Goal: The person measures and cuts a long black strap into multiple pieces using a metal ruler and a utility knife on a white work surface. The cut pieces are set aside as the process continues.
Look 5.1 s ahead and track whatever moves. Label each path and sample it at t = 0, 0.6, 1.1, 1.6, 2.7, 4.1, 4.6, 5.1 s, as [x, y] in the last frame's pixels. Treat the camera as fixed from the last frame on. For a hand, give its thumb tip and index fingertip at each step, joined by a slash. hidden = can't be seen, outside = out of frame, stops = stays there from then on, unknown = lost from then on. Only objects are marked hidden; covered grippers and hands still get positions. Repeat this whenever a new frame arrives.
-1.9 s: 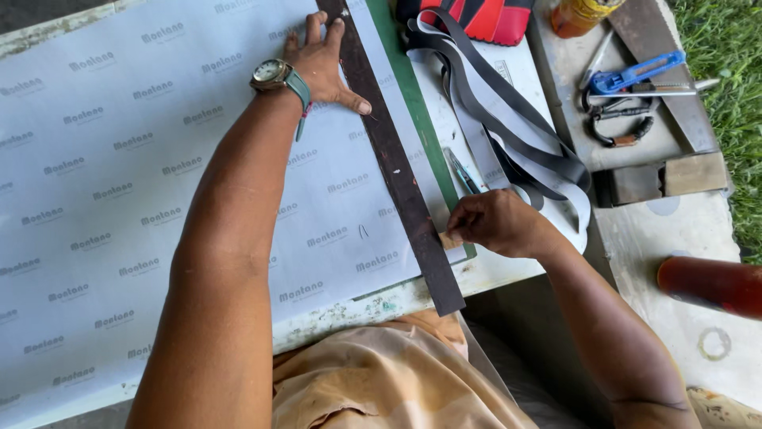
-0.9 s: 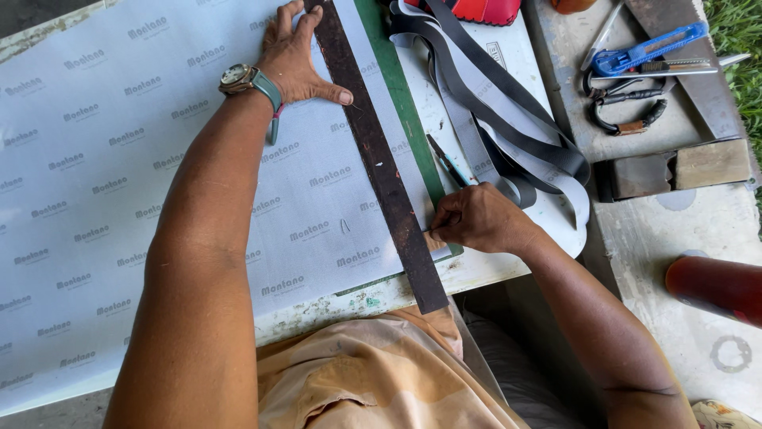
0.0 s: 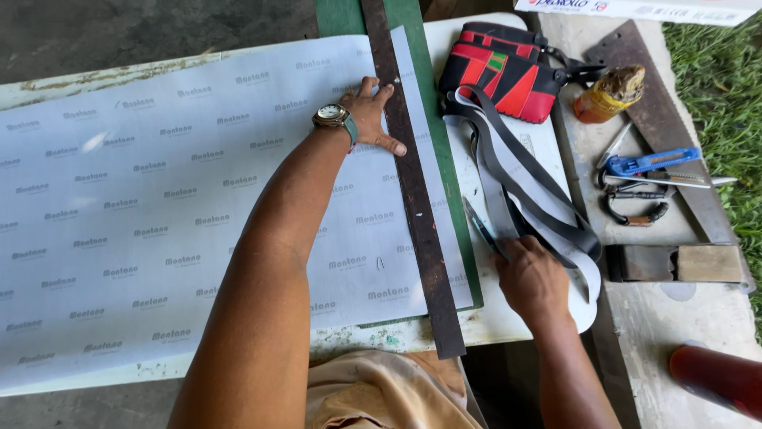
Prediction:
teal utility knife: [483, 231] [499, 185] [462, 122] [404, 46] [408, 69] [410, 50] [434, 159] [443, 175]
left hand: [400, 150]/[389, 86] [400, 117]/[391, 66] [406, 116]/[396, 69] [401, 124]/[387, 43] [404, 125]/[389, 40] [406, 124]/[390, 40] [405, 117]/[389, 33] [431, 223]/[418, 160]
right hand: [498, 256]/[505, 249] [512, 207]/[497, 204] [491, 157]/[471, 181] [421, 64]/[428, 71] [419, 70]/[423, 72] [412, 49]/[421, 54] [431, 137]/[448, 148] [434, 151]/[445, 154]

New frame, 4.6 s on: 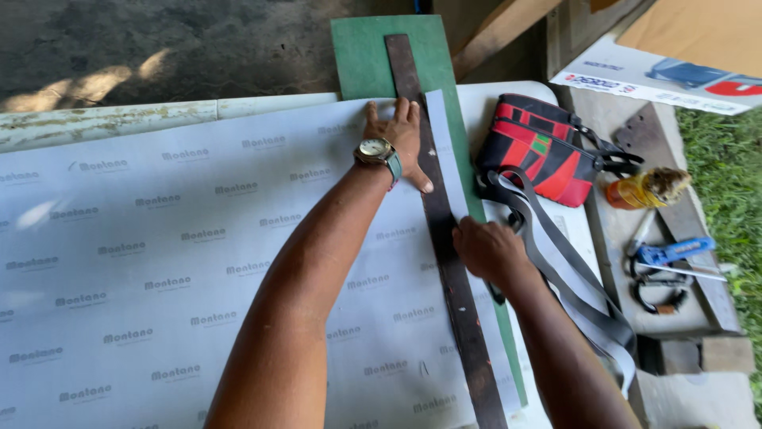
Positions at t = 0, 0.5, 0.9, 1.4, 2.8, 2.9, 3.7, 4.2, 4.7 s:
teal utility knife: [488, 279] [480, 272] [486, 331] outside hidden hidden outside outside [543, 417]
single black and white strip: [446, 161] [446, 161] [446, 161] [446, 161] [446, 161] [446, 161] [446, 161] [446, 161] [455, 231]
left hand: [424, 193]/[410, 98] [454, 321]/[440, 247] [449, 345]/[433, 250] [449, 344]/[430, 246] [453, 345]/[436, 249] stops
right hand: [451, 218]/[464, 229] [452, 233]/[460, 234] [460, 290]/[464, 284] [490, 421]/[504, 426] [452, 219]/[461, 216] [453, 226]/[461, 225] [491, 395]/[504, 398] outside [510, 420]/[525, 407]

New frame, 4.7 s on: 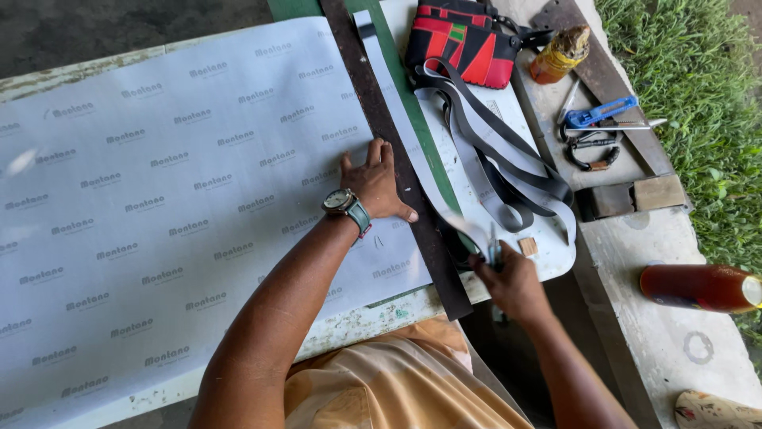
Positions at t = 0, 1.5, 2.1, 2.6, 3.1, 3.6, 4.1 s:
teal utility knife: [495, 256] [471, 224] [498, 254] [501, 265] [488, 335] [467, 281] [478, 266]
single black and white strip: [413, 149] [423, 126] [442, 142] [443, 153] [449, 158] [450, 161] [435, 160]
left hand: [412, 222]/[383, 140] [413, 223]/[398, 157] [427, 256]/[412, 185] [417, 255]/[456, 241] [421, 260]/[453, 239] [423, 259]/[446, 237] [420, 249]/[451, 261]
right hand: [467, 264]/[482, 256] [462, 225]/[476, 227] [480, 267]/[497, 260] [489, 275]/[503, 273] [456, 283]/[467, 282] [462, 281]/[466, 278] [484, 236]/[477, 237]

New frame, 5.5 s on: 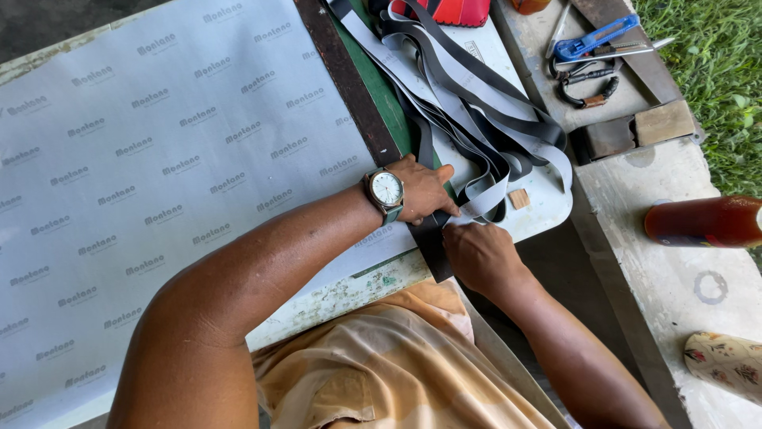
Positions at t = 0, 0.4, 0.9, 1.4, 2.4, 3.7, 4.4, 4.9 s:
teal utility knife: hidden [513, 226] [528, 230] [547, 221] [582, 205] [568, 191] [558, 184] [551, 190]
single black and white strip: [420, 129] [424, 129] [428, 138] [437, 120] [448, 143] [439, 115] stops
bunch of black and grey strips: [482, 105] [482, 105] [493, 127] [491, 119] [501, 136] [490, 121] stops
red and black pouch with green patch: [446, 10] [446, 10] [446, 10] [446, 10] [446, 10] outside [451, 7] outside
left hand: [417, 218]/[457, 217] [415, 213]/[462, 181] [369, 43]/[377, 45] [347, 86]/[338, 47] [340, 115]/[317, 53] outside outside outside
right hand: [449, 245]/[461, 250] [488, 235]/[504, 205] [519, 237]/[524, 217] [465, 282]/[483, 218] [568, 208]/[571, 191] [539, 187]/[541, 177] [529, 185]/[531, 181] [524, 190]/[529, 184]

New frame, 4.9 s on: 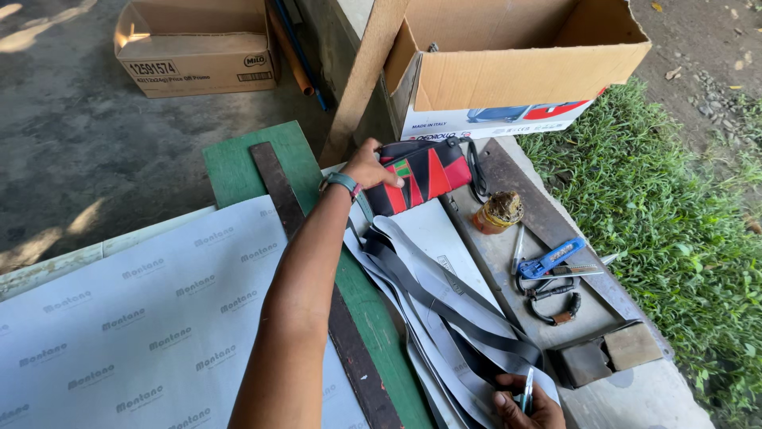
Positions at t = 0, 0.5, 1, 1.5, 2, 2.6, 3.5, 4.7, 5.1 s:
teal utility knife: [526, 396] [525, 394] outside outside outside outside outside [309, 189] [300, 183]
long dark metal ruler: [333, 310] [333, 310] [333, 310] [333, 310] [342, 312] [338, 324] [329, 299] [319, 306] [317, 302]
red and black pouch with green patch: [419, 175] [451, 151] [447, 166] stops
red and black pouch with yellow patch: [411, 148] [443, 124] [435, 135] stops
left hand: [398, 183]/[384, 156] [439, 164]/[420, 113] [364, 280]/[345, 246] [352, 289]/[346, 245] [307, 290]/[291, 247] [315, 311]/[296, 272] [316, 330]/[291, 257] [311, 350]/[286, 269] [311, 347]/[288, 268]
right hand: [498, 394]/[503, 382] [497, 389]/[502, 379] [471, 405]/[463, 385] outside outside outside outside [285, 199]/[283, 195] [282, 199]/[279, 187]

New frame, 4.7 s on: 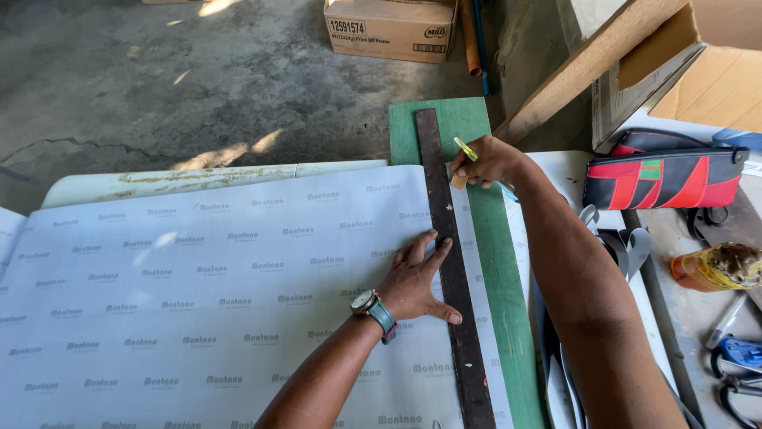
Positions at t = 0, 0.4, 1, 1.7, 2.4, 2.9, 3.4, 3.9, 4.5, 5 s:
small tan square gauge piece: [458, 180] [453, 174] [454, 176] [454, 180] [501, 306] outside outside outside outside [526, 403]
teal utility knife: [483, 168] [476, 160] [481, 167] [480, 172] [542, 292] [543, 427] [542, 426] [542, 426] [541, 426] [568, 389]
long dark metal ruler: [455, 286] [452, 282] [450, 282] [448, 283] [450, 291] [440, 289] [441, 290] [440, 292] [437, 295] [442, 281]
left hand: [457, 326]/[444, 240] [457, 323]/[444, 240] [455, 325]/[441, 241] [452, 327]/[440, 242] [449, 300]/[441, 221] stops
right hand: [457, 173]/[455, 168] [455, 172]/[454, 160] [455, 174]/[454, 163] [456, 177]/[455, 167] [507, 299]/[502, 283] outside/[509, 419] outside/[508, 418] outside/[507, 419] outside/[507, 425] [527, 392]/[522, 376]

